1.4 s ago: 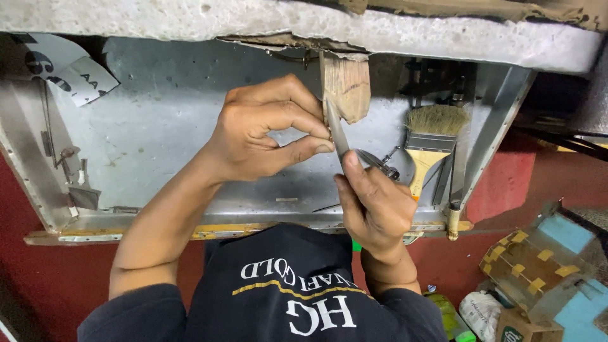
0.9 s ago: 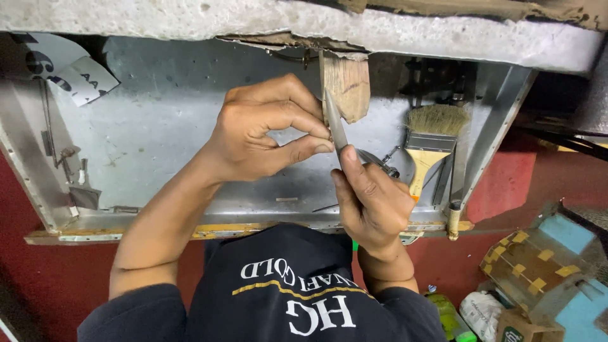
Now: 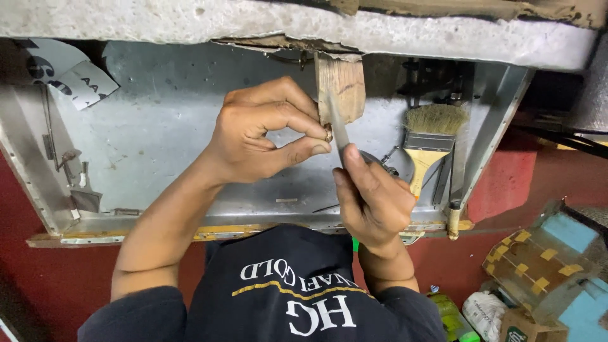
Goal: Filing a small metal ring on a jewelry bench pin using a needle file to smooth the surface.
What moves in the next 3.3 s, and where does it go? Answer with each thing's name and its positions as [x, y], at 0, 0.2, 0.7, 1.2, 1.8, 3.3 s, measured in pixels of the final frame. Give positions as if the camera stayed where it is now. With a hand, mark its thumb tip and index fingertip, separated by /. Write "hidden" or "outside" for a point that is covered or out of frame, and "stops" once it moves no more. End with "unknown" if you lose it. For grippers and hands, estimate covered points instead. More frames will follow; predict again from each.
small metal ring: [328, 134] [328, 135] [327, 136] [327, 137] [327, 156] [322, 171]
steel needle file: [340, 135] [342, 160] [342, 159] [340, 153] [362, 155] [376, 188]
left hand: [329, 144]/[328, 133] [333, 145]/[326, 135] [332, 146]/[326, 137] [331, 144]/[326, 135] [321, 171]/[325, 154] [322, 184]/[319, 177]
right hand: [340, 168]/[352, 150] [342, 186]/[352, 170] [341, 186]/[352, 169] [340, 179]/[348, 163] [360, 170]/[369, 157] [409, 167]/[442, 164]

